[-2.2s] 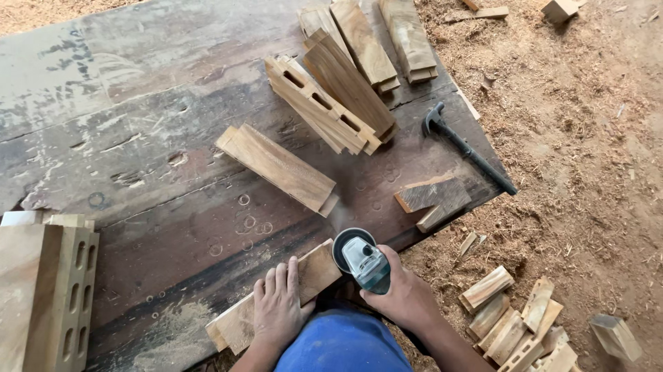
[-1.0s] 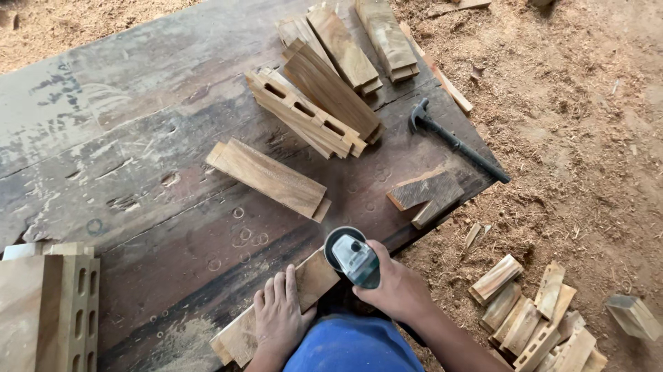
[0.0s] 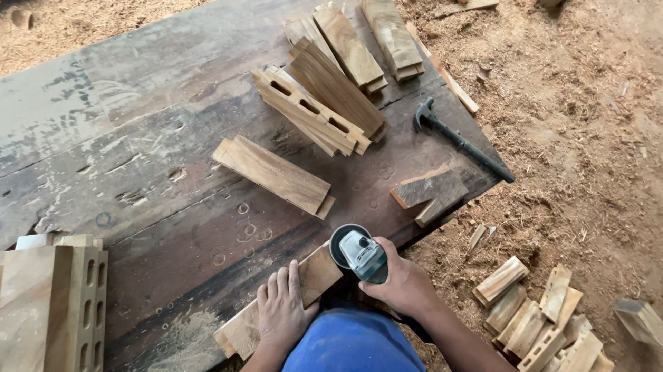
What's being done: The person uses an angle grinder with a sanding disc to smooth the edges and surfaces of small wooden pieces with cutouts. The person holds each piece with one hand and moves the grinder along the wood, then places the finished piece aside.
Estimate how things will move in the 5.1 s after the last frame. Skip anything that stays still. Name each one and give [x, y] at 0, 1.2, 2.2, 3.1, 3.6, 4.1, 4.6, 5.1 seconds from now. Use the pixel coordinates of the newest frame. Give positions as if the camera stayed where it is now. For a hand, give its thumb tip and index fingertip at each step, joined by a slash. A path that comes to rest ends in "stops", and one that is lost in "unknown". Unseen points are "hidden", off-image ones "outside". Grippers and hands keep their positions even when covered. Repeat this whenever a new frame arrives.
teal angle grinder: [365, 258] [436, 241] [394, 267] [386, 275] [377, 261] [422, 286] [445, 258] [388, 259]
slotted wooden piece with tenons: [280, 301] [254, 285] [280, 284] [277, 289] [277, 287] [283, 285] [288, 288] [288, 291]
left hand: [319, 305]/[291, 259] [247, 288]/[231, 287] [313, 293]/[296, 242] [314, 291]/[295, 241] [315, 290]/[296, 241] [331, 283]/[330, 240] [328, 291]/[314, 253] [330, 281]/[308, 247]
right hand: [363, 287]/[378, 237] [424, 251]/[428, 234] [401, 260]/[381, 274] [389, 265]/[371, 276] [380, 253]/[364, 265] [434, 288]/[406, 293] [436, 273]/[438, 244] [381, 287]/[406, 238]

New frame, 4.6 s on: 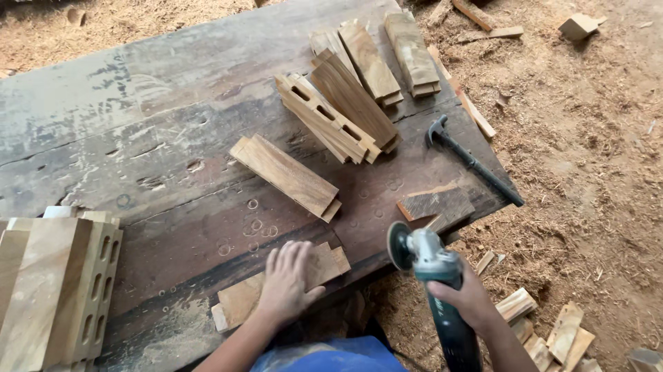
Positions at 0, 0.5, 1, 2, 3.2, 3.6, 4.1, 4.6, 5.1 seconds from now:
teal angle grinder: [439, 274] [381, 268] [374, 271] [375, 266] [373, 264] [379, 269] [363, 267] [368, 264] [366, 261]
left hand: [320, 294]/[310, 255] [322, 284]/[305, 248] [322, 295]/[307, 258] [320, 291]/[307, 251] [321, 290]/[310, 249] [306, 279]/[307, 252] [309, 284]/[308, 256] stops
right hand: [428, 288]/[434, 260] [371, 295]/[402, 249] [362, 298]/[393, 251] [364, 297]/[395, 249] [364, 295]/[394, 249] [369, 299]/[401, 251] [357, 297]/[381, 246] [363, 292]/[387, 243] [359, 290]/[384, 241]

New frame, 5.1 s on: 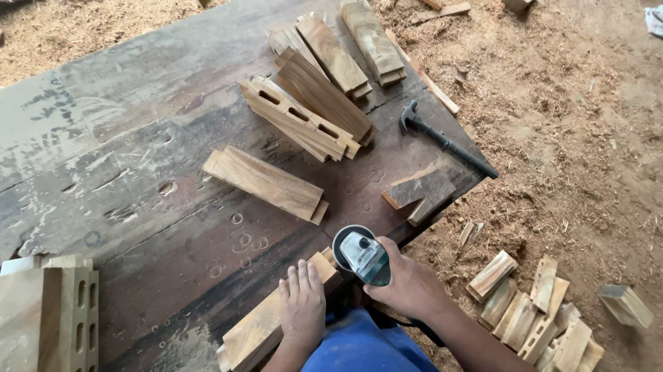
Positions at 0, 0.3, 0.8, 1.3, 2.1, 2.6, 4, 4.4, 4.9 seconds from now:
teal angle grinder: [368, 259] [369, 262] [392, 252] [381, 262] [385, 266] [439, 281] [361, 255] [359, 254] [365, 257]
slotted wooden piece with tenons: [280, 311] [281, 310] [281, 310] [269, 299] [273, 300] [283, 305] [268, 301] stops
left hand: [314, 295]/[308, 264] [314, 292]/[308, 263] [312, 287]/[307, 260] [307, 278]/[297, 265] [309, 282]/[301, 263] [311, 307]/[307, 259] [323, 292]/[302, 268] stops
right hand: [367, 290]/[382, 236] [369, 293]/[385, 240] [385, 278]/[402, 236] [387, 259]/[367, 271] [393, 263]/[370, 268] [454, 278]/[419, 279] [360, 288]/[375, 232] [357, 287]/[375, 231] [363, 288]/[382, 232]

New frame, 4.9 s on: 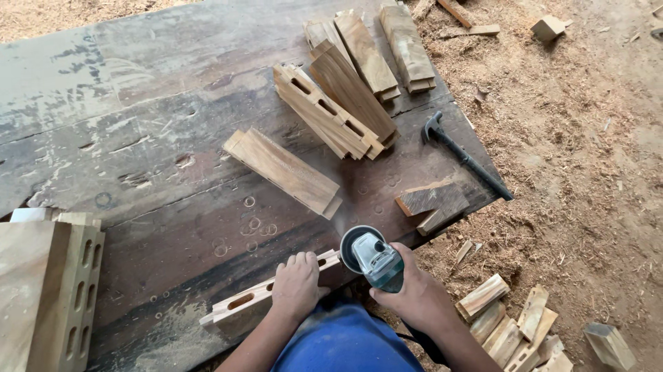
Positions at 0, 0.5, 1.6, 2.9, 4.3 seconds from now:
teal angle grinder: [379, 262] [374, 257] [372, 257] [375, 262] [404, 267]
left hand: [328, 291]/[312, 263] [327, 290]/[312, 261] [318, 301]/[309, 249] [323, 299]/[308, 250] [317, 302]/[304, 259]
right hand: [373, 293]/[398, 240] [368, 290]/[391, 239] [364, 283]/[392, 239] [366, 289]/[394, 246] [391, 293]/[424, 256]

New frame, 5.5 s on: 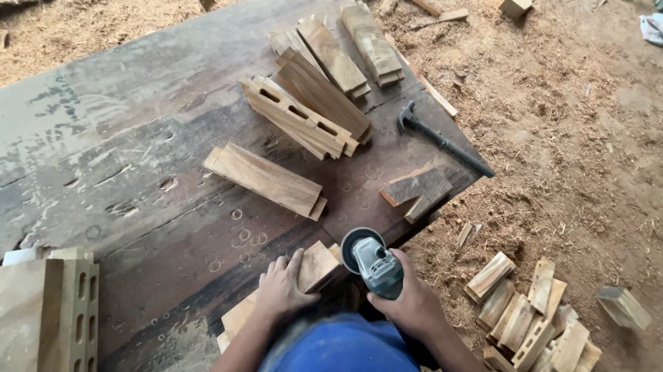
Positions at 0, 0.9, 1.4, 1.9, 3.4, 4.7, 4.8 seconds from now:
teal angle grinder: [378, 268] [375, 268] [375, 264] [372, 264] [362, 266] [378, 263] [386, 262]
right hand: [371, 300]/[396, 251] [369, 300]/[391, 248] [368, 296]/[390, 245] [369, 298]/[389, 245] [356, 295]/[378, 247] [373, 295]/[395, 249] [380, 289]/[402, 249]

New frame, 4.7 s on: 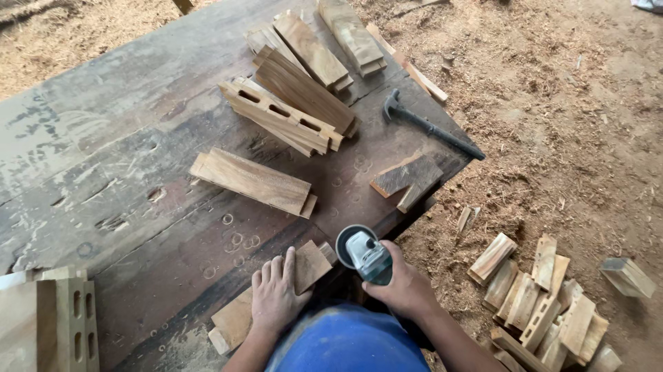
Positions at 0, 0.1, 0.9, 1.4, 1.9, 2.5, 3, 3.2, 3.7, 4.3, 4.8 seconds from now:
teal angle grinder: [370, 257] [377, 255] [374, 269] [291, 289] [309, 291] [404, 257] [425, 228] [432, 218] [512, 250] [384, 256] [377, 247]
slotted wooden piece with tenons: [272, 297] [273, 297] [271, 301] [271, 300] [269, 300] [253, 304] outside outside [40, 306] hidden hidden
brown wooden piece with tenons: [254, 183] [254, 183] [254, 183] [254, 183] [254, 183] [254, 183] [254, 183] [254, 183] [267, 199] [276, 283] [277, 280]
left hand: [311, 292]/[289, 246] [310, 292]/[290, 246] [284, 326]/[263, 269] [249, 343]/[222, 292] [253, 342]/[224, 289] [276, 316]/[265, 269] outside [49, 331]/outside [278, 214]/[291, 177] [303, 288]/[276, 238] [305, 284]/[276, 238]
right hand: [366, 289]/[385, 242] [373, 283]/[393, 241] [373, 300]/[382, 255] [298, 323]/[311, 263] [312, 330]/[331, 267] [387, 282]/[414, 253] unknown

